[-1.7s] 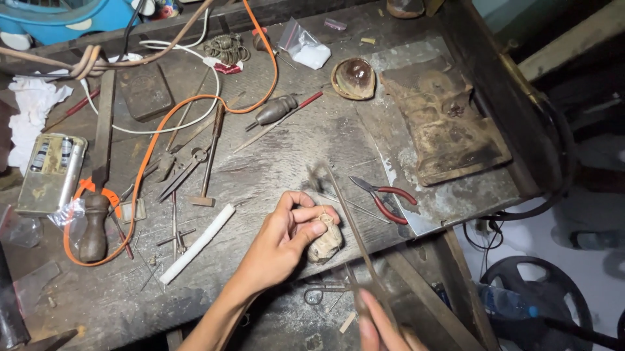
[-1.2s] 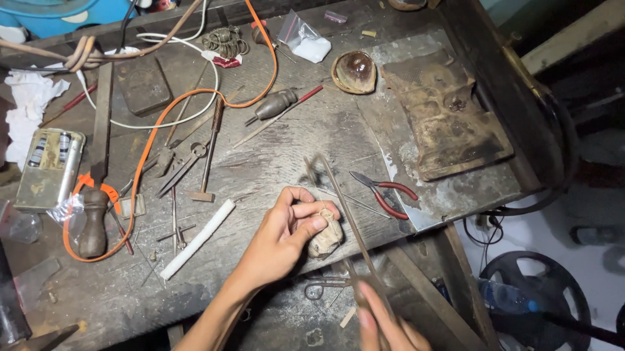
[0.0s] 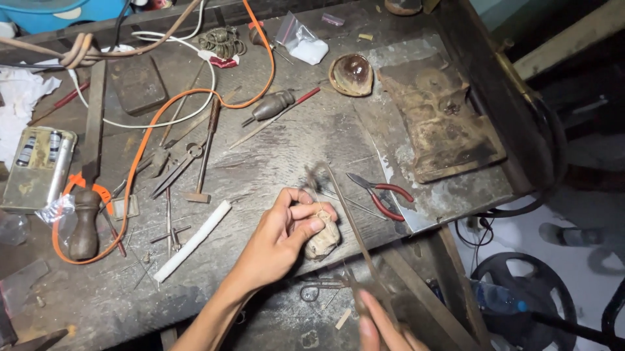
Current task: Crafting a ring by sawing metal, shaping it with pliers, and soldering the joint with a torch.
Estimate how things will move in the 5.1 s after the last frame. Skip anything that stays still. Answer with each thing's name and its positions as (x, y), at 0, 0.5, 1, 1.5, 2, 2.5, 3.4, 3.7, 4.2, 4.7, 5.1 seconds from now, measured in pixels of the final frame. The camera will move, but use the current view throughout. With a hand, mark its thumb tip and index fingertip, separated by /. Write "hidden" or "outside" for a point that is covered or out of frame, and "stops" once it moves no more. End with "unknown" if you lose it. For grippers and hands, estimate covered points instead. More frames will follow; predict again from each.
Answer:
jeweler's saw with wooden handle: (357, 253) (352, 245) (359, 253) (357, 254) (352, 238) (358, 256) (352, 245) (350, 241) (353, 245) (355, 253) (352, 256)
right hand: (370, 316)/(363, 295) (362, 308)/(359, 287) (370, 316)/(362, 296) (366, 316)/(361, 294) (364, 309)/(359, 289) (367, 319)/(361, 298) (363, 308)/(360, 288) (362, 305)/(359, 286) (366, 313)/(361, 292) (368, 317)/(362, 298) (361, 328)/(361, 305)

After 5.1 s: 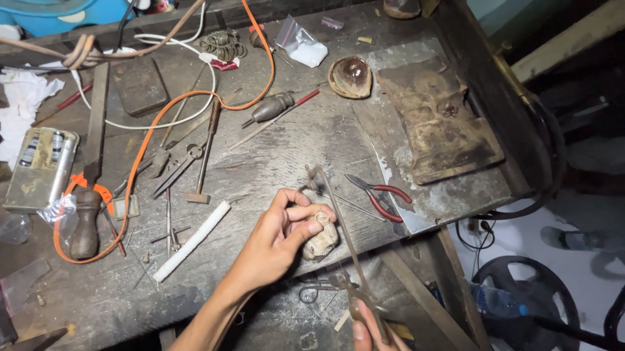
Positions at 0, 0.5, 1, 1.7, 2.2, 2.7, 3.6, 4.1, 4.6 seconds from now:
jeweler's saw with wooden handle: (350, 257) (352, 257) (364, 245) (382, 170) (337, 135) stops
small gold ring: (321, 217) (320, 218) (321, 222) (303, 224) (285, 250) (291, 296) (302, 299) hidden hidden
yellow-handled paintbrush: hidden hidden hidden (397, 346) (397, 346) (397, 346) outside (307, 345) (320, 326)
left hand: (317, 222)/(307, 211) (318, 222)/(304, 218) (317, 221)/(313, 227) (309, 231)/(305, 230) (293, 259)/(293, 256) (299, 307)/(285, 294) (309, 315)/(299, 288) (280, 315)/(315, 305) (310, 321)/(313, 302)
right hand: (358, 329)/(358, 306) (366, 321)/(360, 303) (377, 320)/(377, 293) (432, 207)/(435, 182) (382, 141)/(378, 121) (390, 263)/(368, 248) outside/(378, 340) (321, 349)/(313, 324) (333, 325)/(333, 305)

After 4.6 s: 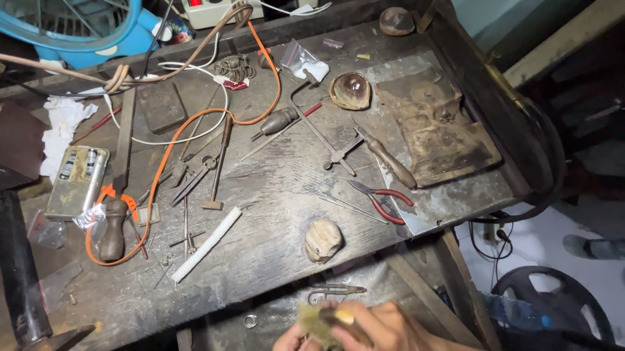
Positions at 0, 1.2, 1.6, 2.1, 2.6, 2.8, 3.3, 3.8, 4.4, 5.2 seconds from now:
small gold ring: hidden (289, 284) (304, 213) (314, 208) (314, 207) (309, 207) (315, 215) (326, 229) (329, 234) (328, 225)
red-handled pliers: (379, 199) (379, 199) (379, 199) (375, 204) (361, 230) (357, 244) (373, 235) (343, 255) (351, 252) (352, 247)
yellow-handled paintbrush: (327, 321) (370, 327) (377, 329) (378, 319) stops
left hand: (321, 326)/(324, 308) (299, 295)/(291, 286) (315, 225)/(310, 205) (320, 219)/(312, 202) (319, 218)/(315, 197) (314, 218)/(309, 200) (321, 227)/(316, 208) (333, 243)/(330, 223) (342, 249)/(338, 219) (343, 235)/(349, 218)
right hand: (340, 323)/(340, 303) (375, 336)/(372, 320) (388, 327)/(379, 304) (384, 203)/(378, 183) (365, 227)/(346, 218) (360, 233)/(348, 247) (369, 238)/(352, 232) (342, 250)/(336, 271) (346, 250)/(344, 268) (343, 244)/(335, 256)

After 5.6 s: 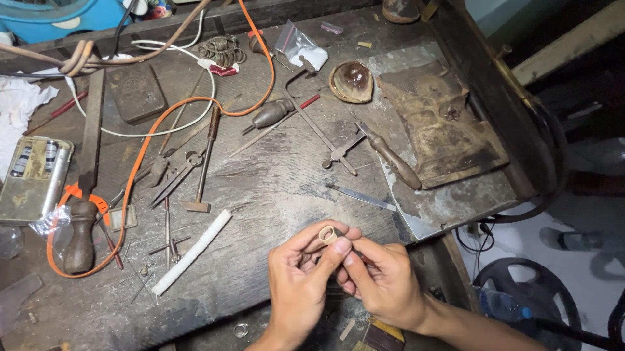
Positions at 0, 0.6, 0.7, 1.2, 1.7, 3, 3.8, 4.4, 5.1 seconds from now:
left hand: (347, 243)/(348, 233) (345, 246)/(348, 229) (342, 245)/(348, 228) (349, 245)/(346, 240) (347, 253)/(347, 228) (354, 256)/(353, 229) (345, 247)/(346, 243) (346, 245)/(347, 246) (328, 241)/(332, 237)
right hand: (344, 255)/(340, 268) (345, 256)/(337, 263) (344, 256)/(334, 264) (345, 258)/(343, 269) (347, 260)/(340, 270) (350, 261)/(342, 266) (346, 260)/(338, 255) (347, 262)/(341, 261) (347, 262)/(338, 267)

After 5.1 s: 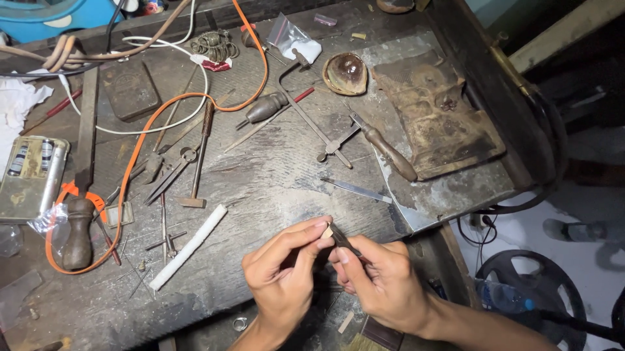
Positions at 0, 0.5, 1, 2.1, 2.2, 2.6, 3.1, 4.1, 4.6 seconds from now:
red-handled pliers: (350, 250) (350, 252) (354, 248) (352, 250) (353, 252) (358, 259) (348, 249) (351, 253) (352, 255)
left hand: (321, 234)/(324, 230) (327, 241)/(321, 234) (333, 240)/(327, 229) (324, 236)/(323, 237) (325, 236)/(324, 239) (330, 240)/(330, 247) (321, 234)/(311, 217) (327, 241)/(324, 232) (325, 241)/(325, 235)
right hand: (340, 255)/(332, 260) (342, 255)/(334, 259) (349, 254)/(340, 249) (346, 254)/(337, 249) (347, 255)/(339, 253) (348, 261)/(343, 257) (344, 256)/(336, 249) (343, 258)/(340, 264) (343, 260)/(344, 265)

